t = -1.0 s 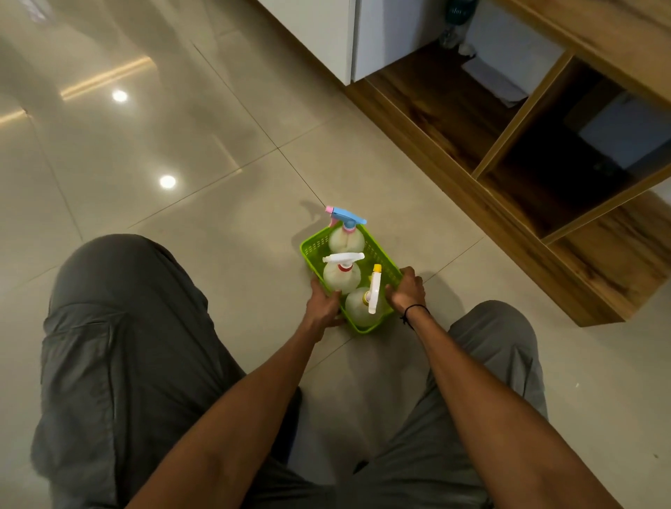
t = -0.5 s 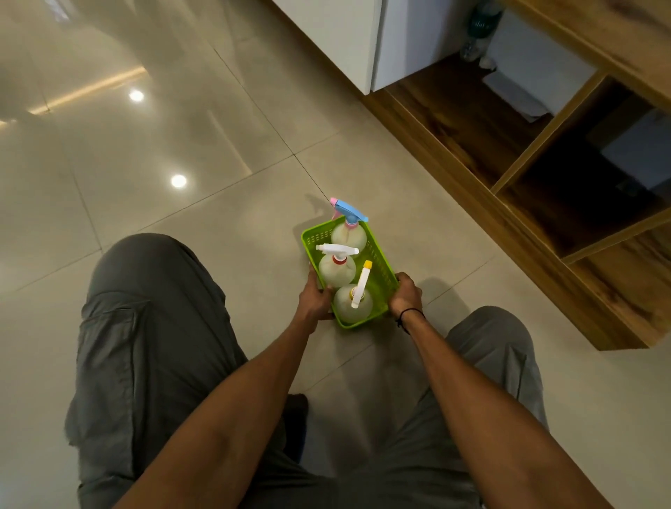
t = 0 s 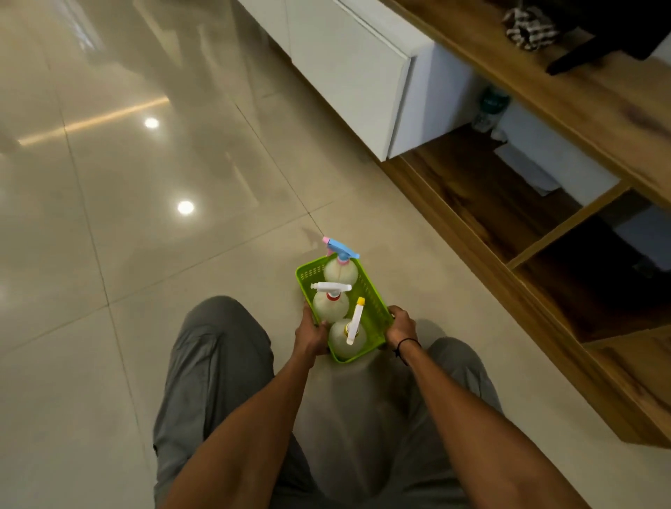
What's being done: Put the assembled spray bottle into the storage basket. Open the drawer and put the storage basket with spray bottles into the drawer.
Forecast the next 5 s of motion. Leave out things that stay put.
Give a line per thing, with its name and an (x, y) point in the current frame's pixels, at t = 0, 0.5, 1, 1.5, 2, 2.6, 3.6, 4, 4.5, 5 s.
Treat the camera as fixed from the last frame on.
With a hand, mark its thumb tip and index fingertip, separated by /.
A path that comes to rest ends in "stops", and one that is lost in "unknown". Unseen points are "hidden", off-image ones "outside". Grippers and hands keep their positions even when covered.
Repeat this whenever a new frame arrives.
green plastic basket with spray bottles: (344, 306) (364, 148) (359, 96) (362, 19) (362, 19) (362, 19) (362, 19) (362, 19) (362, 19) (332, 116)
white drawer: (346, 71) (346, 71) (346, 71) (346, 71) (334, 82) (313, 82) (299, 79) (295, 79) (289, 76) (289, 76)
left hand: (328, 320)/(316, 299) (345, 241)/(329, 232) (344, 204)/(325, 200) (315, 166)/(313, 172) (336, 87)/(339, 103) (304, 54)/(307, 80) (257, 84)/(253, 100) (250, 86)/(246, 104) (273, 179)/(272, 184) (300, 200)/(294, 204)
right hand: (384, 323)/(382, 318) (389, 248)/(387, 248) (383, 217)/(382, 211) (404, 148)/(398, 135) (396, 120)/(392, 111) (344, 127)/(336, 136) (294, 140)/(282, 146) (288, 142)/(277, 152) (328, 145)/(325, 152) (371, 200)/(373, 192)

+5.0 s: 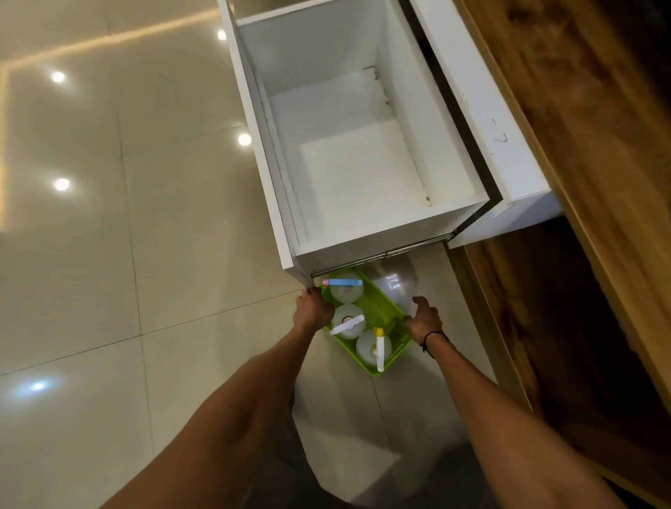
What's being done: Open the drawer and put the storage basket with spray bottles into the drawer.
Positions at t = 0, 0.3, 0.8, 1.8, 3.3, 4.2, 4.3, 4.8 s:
green plastic basket with spray bottles: (364, 321) (369, 319) (396, 337) (504, 332) (339, 127) (363, 137) stops
white drawer: (349, 142) (349, 142) (349, 142) (349, 142) (358, 137) (368, 134) (371, 134) (393, 126)
left hand: (326, 305)/(321, 298) (323, 304)/(320, 302) (334, 316)/(333, 303) (353, 271)/(361, 256) (277, 173)/(252, 149) (305, 154)/(278, 132) (313, 149)/(289, 129) (384, 129)/(361, 114)
right hand: (407, 321)/(414, 300) (403, 328)/(403, 320) (437, 333)/(434, 335) (550, 323)/(531, 296) (381, 169)/(383, 160) (404, 180)/(403, 174) (420, 192)/(412, 190) (430, 245)/(423, 244)

